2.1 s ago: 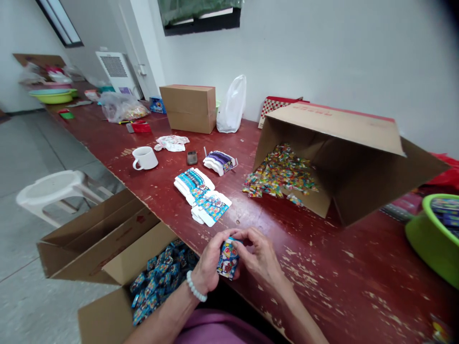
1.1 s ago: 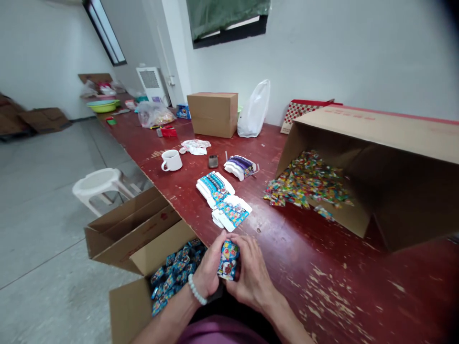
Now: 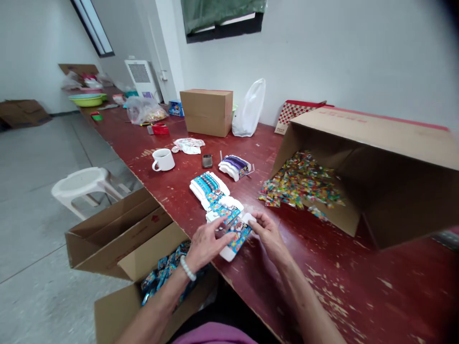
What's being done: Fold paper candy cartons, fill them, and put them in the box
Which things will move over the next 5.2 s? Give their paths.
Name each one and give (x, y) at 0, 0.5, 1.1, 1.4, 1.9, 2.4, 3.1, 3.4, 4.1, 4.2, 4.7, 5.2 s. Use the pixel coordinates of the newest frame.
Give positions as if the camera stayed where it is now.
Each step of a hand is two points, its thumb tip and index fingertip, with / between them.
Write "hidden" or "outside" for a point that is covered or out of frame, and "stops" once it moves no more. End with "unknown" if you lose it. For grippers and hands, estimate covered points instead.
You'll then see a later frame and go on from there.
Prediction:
blue cartoon candy carton: (237, 235) (244, 268) (244, 262) (245, 254) (253, 252) (256, 267) (257, 276) (261, 278) (261, 284) (262, 285) (259, 284) (248, 261)
left hand: (235, 235)/(232, 220) (250, 278)/(256, 278) (259, 265)/(256, 266) (259, 257)/(259, 250) (253, 252)/(242, 226) (257, 253)/(250, 235) (260, 259)/(257, 252) (263, 260)/(258, 248) (257, 247)/(269, 251) (259, 249)/(270, 249) (261, 248)/(267, 245) (255, 256)/(247, 236)
right hand: (248, 219)/(247, 218) (248, 247)/(247, 226) (247, 246)/(245, 232) (252, 242)/(255, 226) (261, 242)/(262, 231) (265, 251)/(266, 238) (267, 256)/(265, 260) (269, 256)/(270, 245) (268, 263)/(267, 265) (270, 262)/(269, 268) (261, 270)/(257, 267) (315, 213)/(316, 211)

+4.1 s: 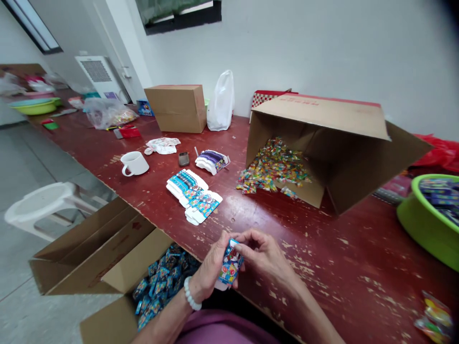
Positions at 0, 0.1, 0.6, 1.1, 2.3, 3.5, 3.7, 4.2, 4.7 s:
blue cartoon candy carton: (229, 265) (230, 265) (228, 265) (222, 248) (232, 268) (225, 265) (225, 262) (225, 261) (219, 260)
left hand: (228, 233)/(242, 234) (229, 234)/(243, 233) (231, 233)/(240, 230) (229, 242)/(224, 225) (242, 265)/(244, 251) (225, 233)/(238, 234) (227, 235)/(238, 232) (225, 233)/(237, 234) (221, 235)/(230, 231)
right hand: (236, 245)/(237, 247) (237, 244)/(239, 249) (233, 252)/(229, 250) (286, 194)/(287, 192) (244, 244)/(240, 246) (235, 249)/(232, 251) (233, 248)/(233, 250) (229, 244)/(233, 247) (220, 271)/(222, 245)

